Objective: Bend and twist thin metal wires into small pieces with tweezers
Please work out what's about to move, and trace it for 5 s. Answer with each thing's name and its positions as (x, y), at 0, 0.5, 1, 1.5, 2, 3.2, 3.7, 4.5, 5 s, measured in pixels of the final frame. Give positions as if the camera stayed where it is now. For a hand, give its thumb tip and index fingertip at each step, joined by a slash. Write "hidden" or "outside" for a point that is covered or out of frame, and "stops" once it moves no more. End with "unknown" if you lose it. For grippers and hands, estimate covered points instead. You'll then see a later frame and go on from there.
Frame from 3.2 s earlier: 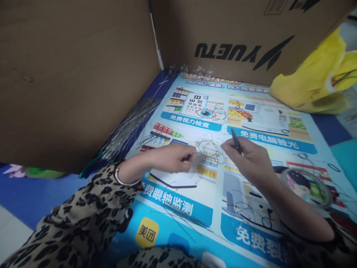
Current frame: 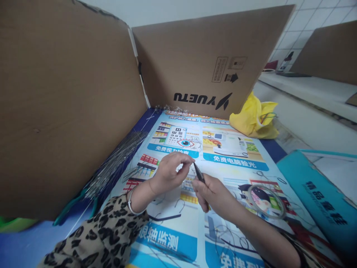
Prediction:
yellow-handled needle-nose pliers: (201, 181) (204, 182) (201, 180) (203, 182) (206, 183) (200, 190) stops
left hand: (187, 164)/(192, 165) (189, 162)/(188, 161) (189, 163)/(190, 161) (188, 163)/(190, 163) (187, 164)/(191, 165) (188, 156)/(189, 157) (193, 163)/(194, 163) stops
right hand: (194, 180)/(197, 191) (194, 180)/(200, 189) (193, 178)/(199, 192) (194, 182)/(200, 189) (194, 183)/(203, 191) (195, 184)/(193, 203) (199, 181)/(196, 201) (198, 181)/(198, 202) (195, 184)/(193, 203)

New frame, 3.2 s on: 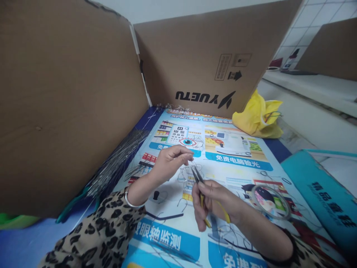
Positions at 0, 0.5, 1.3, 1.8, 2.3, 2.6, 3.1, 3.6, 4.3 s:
left hand: (191, 155)/(192, 156) (197, 163)/(198, 163) (197, 163)/(198, 163) (196, 164)/(196, 164) (193, 159)/(193, 159) (195, 161)/(196, 162) stops

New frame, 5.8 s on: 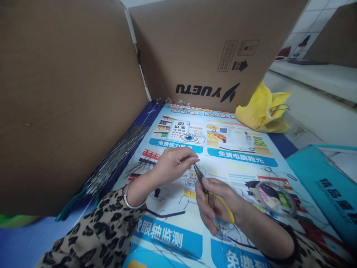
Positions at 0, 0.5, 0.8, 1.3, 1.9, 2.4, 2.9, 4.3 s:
yellow-handled needle-nose pliers: (206, 188) (207, 189) (207, 188) (208, 187) (204, 188) (213, 176) (218, 172) (212, 196)
left hand: (198, 159)/(197, 162) (198, 160)/(198, 162) (199, 160)/(199, 161) (197, 161)/(198, 161) (194, 158)/(193, 163) (190, 162)/(188, 165) (198, 164)/(198, 168) (190, 152)/(189, 157)
right hand: (202, 180)/(202, 199) (203, 180)/(203, 200) (203, 179)/(204, 199) (203, 178)/(203, 196) (197, 184)/(197, 201) (197, 179)/(200, 172) (203, 171)/(204, 177) (214, 182)/(193, 192)

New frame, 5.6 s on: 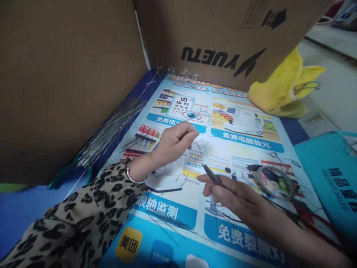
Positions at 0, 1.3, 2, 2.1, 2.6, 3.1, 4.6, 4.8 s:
yellow-handled needle-nose pliers: (218, 185) (214, 181) (214, 181) (215, 181) (214, 181) (209, 178) (212, 171) (212, 171)
thin bent metal wire piece: (199, 144) (204, 151) (203, 152) (204, 152) (204, 152) (204, 151) (203, 150) (203, 148)
left hand: (198, 134)/(195, 139) (206, 145)/(207, 146) (205, 150)/(207, 149) (205, 150)/(207, 149) (205, 151)/(208, 150) (204, 146)/(205, 146) (203, 143)/(202, 146) (203, 142)/(202, 145)
right hand: (212, 188)/(205, 191) (212, 168)/(207, 195) (212, 169)/(209, 196) (212, 170)/(210, 198) (211, 171)/(210, 197) (209, 171)/(202, 192) (209, 170)/(209, 184) (209, 170)/(209, 184)

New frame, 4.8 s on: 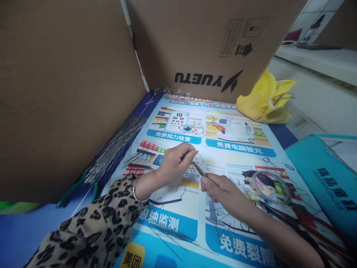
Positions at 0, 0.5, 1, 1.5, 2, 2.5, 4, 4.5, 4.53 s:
right hand: (202, 178)/(205, 192) (202, 178)/(208, 192) (202, 179)/(211, 192) (203, 178)/(214, 191) (202, 178)/(212, 192) (203, 178)/(214, 191) (200, 177)/(201, 194) (205, 177)/(210, 179) (206, 177)/(211, 179)

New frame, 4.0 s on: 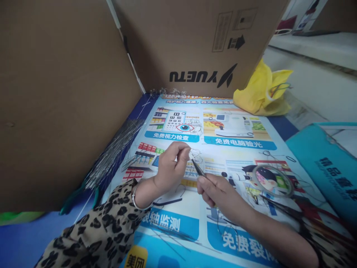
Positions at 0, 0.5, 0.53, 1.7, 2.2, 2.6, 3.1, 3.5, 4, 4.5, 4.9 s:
yellow-handled needle-nose pliers: (204, 177) (210, 175) (211, 175) (206, 185) (205, 183) (202, 181) (210, 183) (218, 169) (221, 169) (221, 172) (218, 168)
thin bent metal wire piece: (194, 156) (195, 156) (195, 157) (195, 160) (195, 159) (193, 160) (194, 159) (202, 171) (205, 170) stops
left hand: (187, 150)/(189, 151) (189, 147)/(189, 153) (189, 148)/(189, 154) (194, 155)/(194, 158) (193, 154)/(193, 157) (192, 153)/(193, 157) (191, 151)/(191, 156) (202, 167)/(201, 169) (203, 167)/(203, 171) (197, 167)/(201, 169) (197, 167)/(198, 166)
right hand: (198, 176)/(200, 193) (203, 175)/(208, 177) (204, 175)/(210, 176) (205, 176)/(205, 202) (203, 175)/(205, 199) (199, 179)/(202, 198) (201, 186)/(207, 196) (206, 171)/(206, 172) (207, 171)/(208, 171) stops

